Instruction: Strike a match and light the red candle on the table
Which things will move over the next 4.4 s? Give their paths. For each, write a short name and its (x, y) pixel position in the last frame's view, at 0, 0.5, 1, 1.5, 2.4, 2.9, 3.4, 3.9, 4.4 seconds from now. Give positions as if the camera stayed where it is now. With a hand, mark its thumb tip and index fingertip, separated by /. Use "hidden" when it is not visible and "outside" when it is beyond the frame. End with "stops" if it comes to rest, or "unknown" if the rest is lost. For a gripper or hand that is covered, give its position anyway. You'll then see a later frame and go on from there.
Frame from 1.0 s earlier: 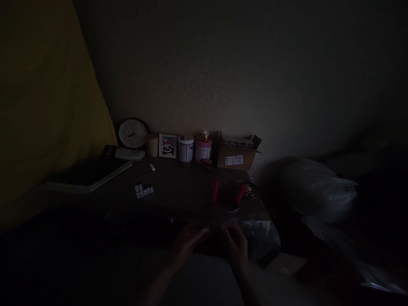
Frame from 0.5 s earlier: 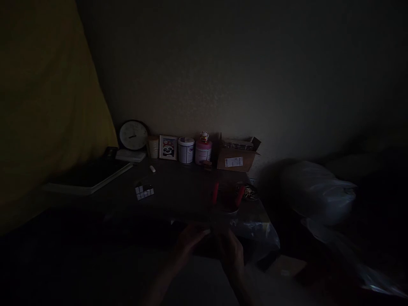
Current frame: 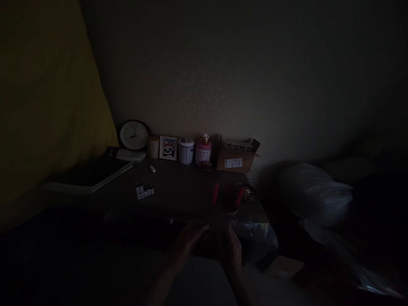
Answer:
wooden match: hidden hidden (223, 220) (232, 217) (228, 217) (227, 205) (225, 190) (222, 184) (220, 184)
small matchbox: (206, 229) (203, 226) (199, 227) (194, 223) stops
left hand: (205, 226)/(207, 223) (205, 225)/(205, 226) (198, 225)/(199, 222) (191, 219)/(195, 216) stops
right hand: (218, 232)/(213, 229) (222, 233)/(216, 228) (230, 220)/(227, 219) (237, 220)/(235, 219) (234, 220)/(231, 220) (231, 209)/(231, 209) (230, 195)/(231, 196) (228, 188)/(227, 188) (226, 188)/(225, 189)

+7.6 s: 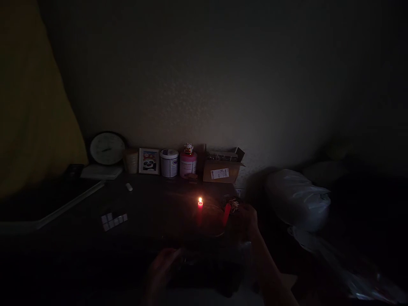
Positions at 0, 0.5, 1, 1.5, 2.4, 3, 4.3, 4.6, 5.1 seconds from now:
small matchbox: (177, 256) (177, 258) (187, 265) (187, 267) (185, 268) (183, 267) (180, 270) stops
left hand: (180, 250)/(177, 254) (178, 253)/(178, 255) (189, 272)/(186, 268) (188, 274)/(187, 268) (187, 270)/(186, 265) (187, 271)/(186, 264) (179, 264)/(185, 264) stops
right hand: (238, 204)/(238, 205) (247, 211)/(245, 210) (188, 277)/(190, 275) (187, 278)/(187, 271) (187, 277)/(185, 269) (186, 275)/(184, 269) (184, 280)/(183, 267) stops

